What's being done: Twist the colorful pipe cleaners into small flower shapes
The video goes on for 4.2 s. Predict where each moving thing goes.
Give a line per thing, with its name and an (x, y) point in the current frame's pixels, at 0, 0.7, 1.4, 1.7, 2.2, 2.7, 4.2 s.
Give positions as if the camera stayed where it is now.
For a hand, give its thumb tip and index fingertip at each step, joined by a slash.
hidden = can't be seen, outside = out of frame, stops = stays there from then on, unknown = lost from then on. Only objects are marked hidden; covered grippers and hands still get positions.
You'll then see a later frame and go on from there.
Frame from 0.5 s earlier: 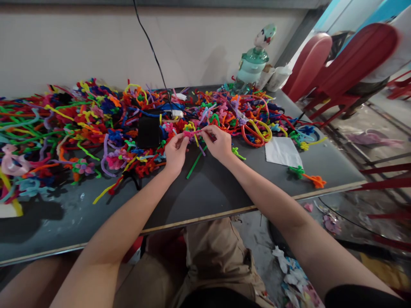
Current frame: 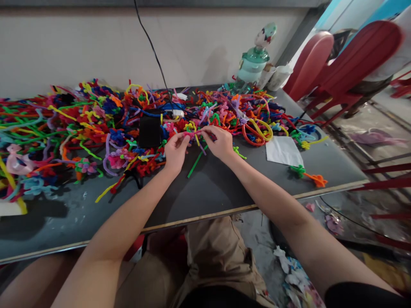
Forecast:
pink pipe cleaner flower: (192, 134) (198, 140) (195, 138) (198, 139) (199, 149) (199, 149) (202, 159)
left hand: (190, 135)/(188, 135) (200, 143)/(198, 144) (198, 139)/(195, 145) (188, 138)/(192, 133) (195, 146)/(196, 147) (194, 146)/(196, 147) (199, 159)/(199, 157)
right hand: (203, 132)/(199, 133) (196, 136)/(194, 140) (195, 142)/(194, 146) (196, 141)/(196, 146) (197, 150)/(198, 155) (195, 148)/(196, 153) (200, 162)/(200, 164)

